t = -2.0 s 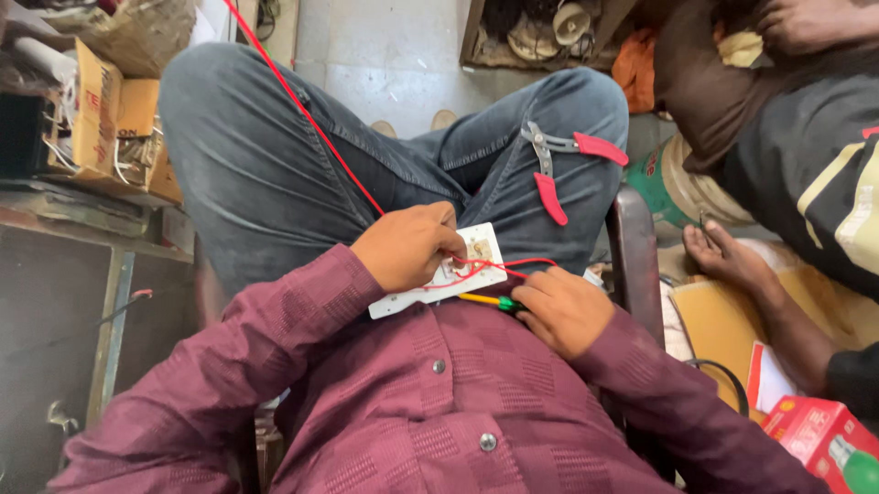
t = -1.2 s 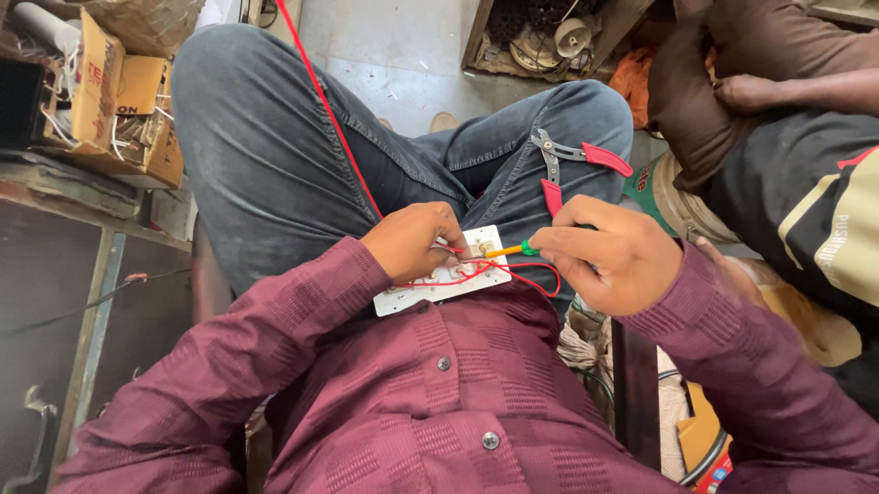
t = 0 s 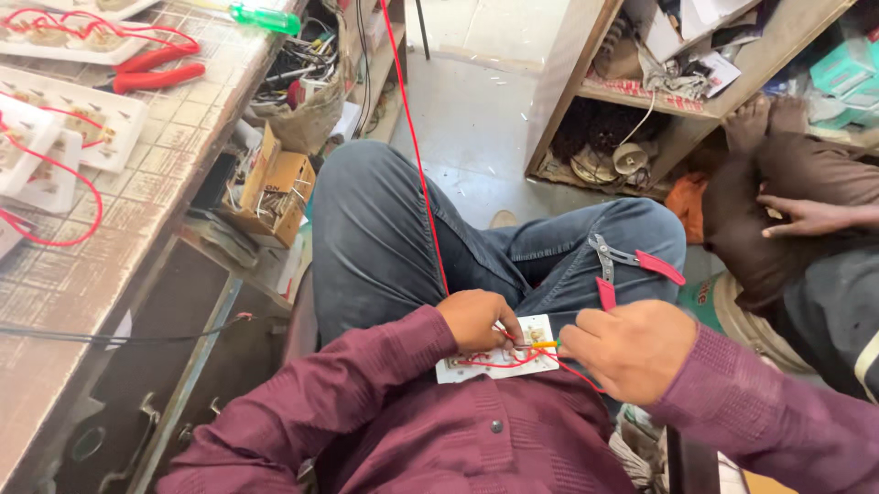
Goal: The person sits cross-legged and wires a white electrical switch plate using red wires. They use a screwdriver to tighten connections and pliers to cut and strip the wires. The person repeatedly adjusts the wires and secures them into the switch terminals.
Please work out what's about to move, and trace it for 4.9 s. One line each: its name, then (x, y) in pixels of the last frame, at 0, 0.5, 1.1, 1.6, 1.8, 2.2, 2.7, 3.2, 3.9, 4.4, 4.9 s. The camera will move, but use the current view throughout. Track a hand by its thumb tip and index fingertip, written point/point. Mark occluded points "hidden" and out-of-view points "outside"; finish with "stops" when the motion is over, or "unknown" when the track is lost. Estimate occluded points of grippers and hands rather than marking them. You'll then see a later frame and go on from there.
white switch plate with red wiring: (497, 350) (492, 352) (493, 350) (495, 349) (495, 349) (495, 351) (494, 353) (493, 352) (492, 352) (496, 351) (421, 98)
green and yellow screwdriver: (547, 344) (543, 343) (542, 348) (535, 338) (521, 342) (512, 341) hidden hidden hidden (568, 320) (645, 290)
long red wire: (419, 158) (412, 184) (404, 189) (405, 201) (399, 199) (405, 202) (407, 203) (410, 202) (412, 203) (408, 185) outside
left hand: (507, 348)/(519, 342) (506, 350)/(516, 344) (489, 342)/(502, 334) (477, 344)/(488, 339) (476, 343)/(490, 338) (477, 347)/(489, 342) (477, 346)/(491, 343) (477, 345)/(493, 339) (483, 348)/(495, 330) (495, 321)/(487, 321) (399, 111)/(419, 111)
right hand: (585, 360)/(579, 343) (566, 363)/(562, 337) (575, 369)/(564, 352) (574, 363)/(548, 343) (561, 361)/(542, 338) (538, 348)/(541, 327) (532, 349)/(537, 339) (532, 355)/(533, 343) (535, 361)/(539, 355) (585, 338)/(594, 321) (664, 287)/(639, 287)

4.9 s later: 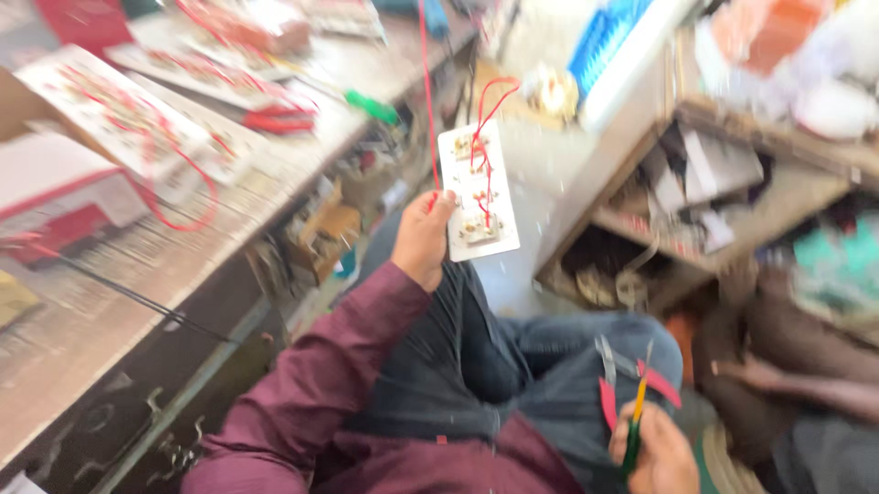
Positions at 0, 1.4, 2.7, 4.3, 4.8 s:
white switch plate with red wiring: (477, 189) (454, 179) (201, 76) stops
green and yellow screwdriver: (637, 412) (613, 413) (624, 419) (651, 371) (738, 365)
long red wire: (427, 96) (428, 84) (387, 109) (558, 220) (615, 246)
left hand: (449, 196)/(465, 199) (426, 184)/(439, 188) (415, 193)/(426, 199) (356, 47)/(358, 39) (461, 231)/(470, 218)
right hand: (655, 412)/(632, 407) (626, 412)/(603, 411) (610, 427)/(595, 423) (612, 366)/(604, 363) (688, 350)/(678, 356)

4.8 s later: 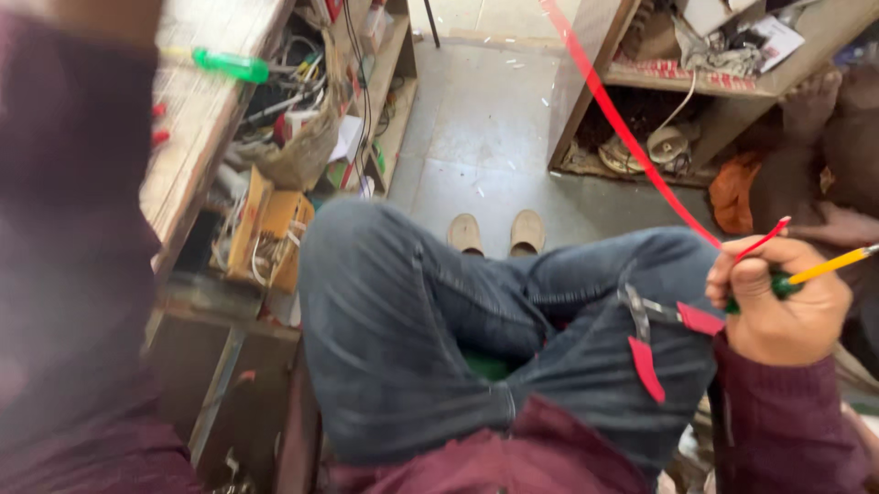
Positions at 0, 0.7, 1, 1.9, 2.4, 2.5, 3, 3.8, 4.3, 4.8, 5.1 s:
white switch plate: hidden (468, 370) (473, 364) (498, 344) (494, 370) (492, 378) (519, 385) (528, 409) stops
green and yellow screwdriver: (819, 270) (829, 350) (755, 372) (568, 364) (582, 383) (586, 393) (636, 360) (609, 371) (486, 439) (518, 438) (518, 438)
red-handled wire stripper pliers: (657, 327) (657, 327) (657, 327) (657, 327) (657, 327) (657, 327) (657, 327) (657, 327) (657, 327) (654, 325) (598, 419)
long red wire: (629, 140) (673, 195) (649, 218) (528, 112) (503, 171) (500, 171) (563, 206) (476, 216) (441, 253) (407, 219) (342, 208)
left hand: (391, 232)/(398, 208) (514, 412)/(529, 350) (499, 399)/(508, 315) (505, 310)/(508, 291) (507, 336)/(511, 323) (510, 345)/(512, 332) (544, 369)/(537, 349) (542, 394)/(544, 381) (494, 412)/(526, 390) (520, 356)/(528, 351) (523, 358)/(539, 349)
right hand: (744, 263)/(732, 267) (744, 341)/(731, 336) (684, 357)/(680, 370) (554, 349)/(548, 345) (557, 364)/(549, 363) (559, 373)/(558, 370) (591, 364)/(578, 368) (557, 403)/(552, 371) (512, 458)/(501, 436) (630, 352)/(660, 282) (597, 422)/(589, 362)

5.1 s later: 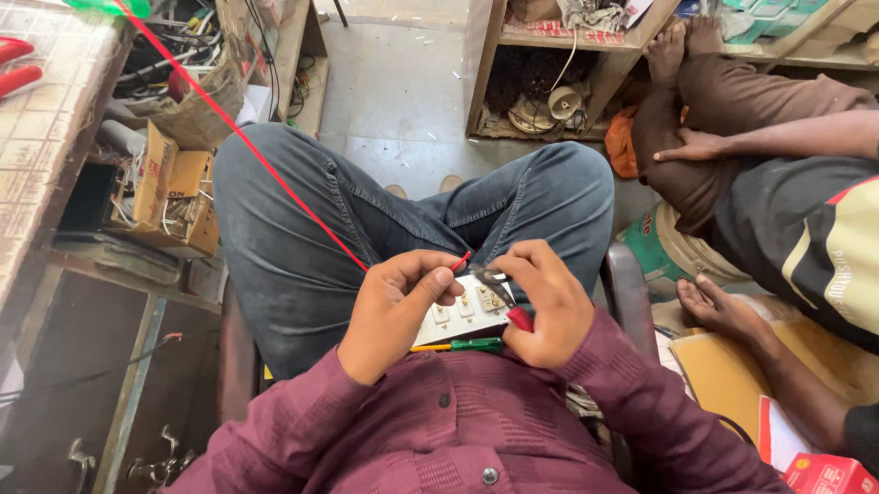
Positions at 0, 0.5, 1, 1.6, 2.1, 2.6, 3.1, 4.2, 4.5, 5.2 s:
white switch plate: (453, 310) (453, 310) (453, 310) (443, 271) (441, 282) (446, 278) stops
red-handled wire stripper pliers: (505, 295) (493, 289) (510, 272) (557, 277) (493, 265) (461, 268) (495, 237) (532, 234) stops
long red wire: (250, 145) (313, 149) (319, 148) (264, 129) (234, 161) (199, 177) (298, 162) (527, 137) (507, 150) (421, 156)
left hand: (445, 272)/(459, 265) (452, 277)/(460, 271) (459, 268)/(432, 278) (440, 240)/(432, 237) (413, 301)/(406, 295) (399, 326)/(399, 327) (400, 318)/(403, 303) (439, 291)/(439, 314) (444, 320)/(451, 303) (450, 308)/(456, 303)
right hand: (516, 319)/(502, 266) (493, 312)/(494, 263) (495, 317)/(489, 273) (553, 314)/(530, 260) (512, 297)/(469, 267) (483, 294)/(441, 260) (500, 265)/(487, 220) (484, 304)/(504, 306) (481, 311)/(500, 305) (466, 315)/(470, 309)

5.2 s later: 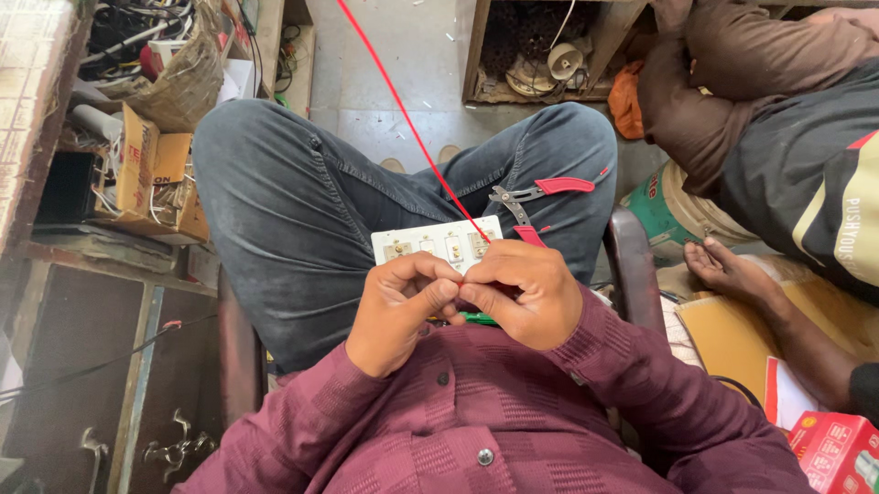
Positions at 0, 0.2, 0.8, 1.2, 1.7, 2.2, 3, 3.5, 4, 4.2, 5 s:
white switch plate: (438, 248) (438, 248) (449, 266) (444, 268) (446, 266) (446, 266) (446, 268) stops
long red wire: (411, 126) (468, 128) (460, 139) (440, 150) (416, 157) (410, 158) (438, 159) (420, 160) (424, 158) (410, 158) (407, 160)
left hand: (449, 284)/(455, 278) (444, 275)/(451, 273) (420, 282)/(430, 258) (412, 292)/(415, 279) (410, 295)/(414, 281) (413, 295)/(411, 281) stops
right hand: (465, 290)/(469, 284) (467, 282)/(468, 275) (470, 287)/(471, 280) (449, 289)/(450, 281) (438, 297)/(441, 290) (439, 297)/(438, 289) (437, 292)/(438, 286) (432, 293)/(435, 286) (430, 294)/(427, 285) (425, 292)/(425, 282) (419, 298)/(420, 288)

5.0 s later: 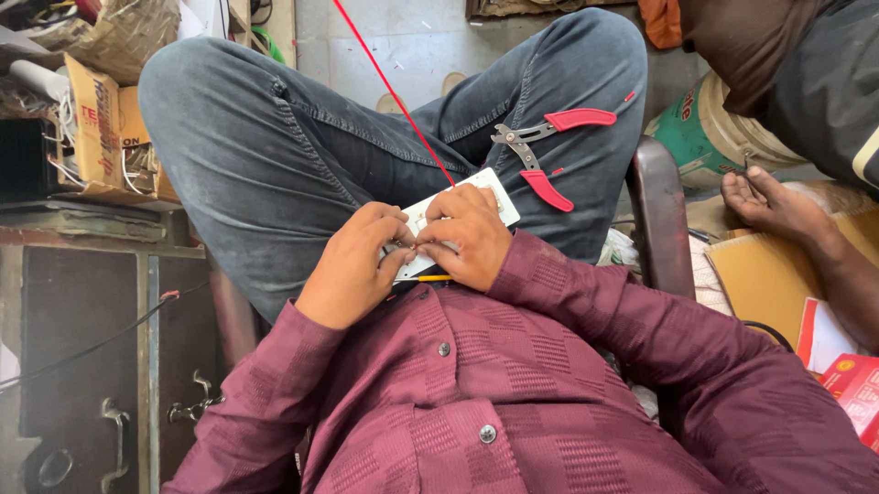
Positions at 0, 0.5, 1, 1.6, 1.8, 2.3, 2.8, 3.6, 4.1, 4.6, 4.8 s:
green and yellow screwdriver: (439, 279) (439, 279) (439, 279) (439, 279) (439, 279) (439, 279) (467, 274) (431, 236) (433, 240) (385, 265) (411, 261)
long red wire: (397, 99) (401, 101) (389, 101) (388, 97) (381, 97) (381, 119) (369, 119) (385, 121) (377, 123) (385, 121) (374, 121)
left hand: (411, 256)/(406, 240) (407, 266)/(405, 241) (419, 259)/(404, 246) (418, 255)/(408, 244) (409, 254)/(414, 241) (414, 253)/(413, 241) (424, 256)/(420, 237) (430, 248)/(429, 241) (430, 247)/(427, 240) (427, 248)/(424, 242) (413, 248)/(418, 223)
right hand: (423, 252)/(423, 242) (424, 254)/(430, 245) (428, 252)/(430, 245) (433, 244)/(422, 225) (433, 245)/(422, 227) (451, 255)/(451, 239) (532, 272)/(509, 261) (493, 216)/(502, 196) (495, 217)/(506, 198) (469, 261)/(459, 237) (475, 258)/(475, 234)

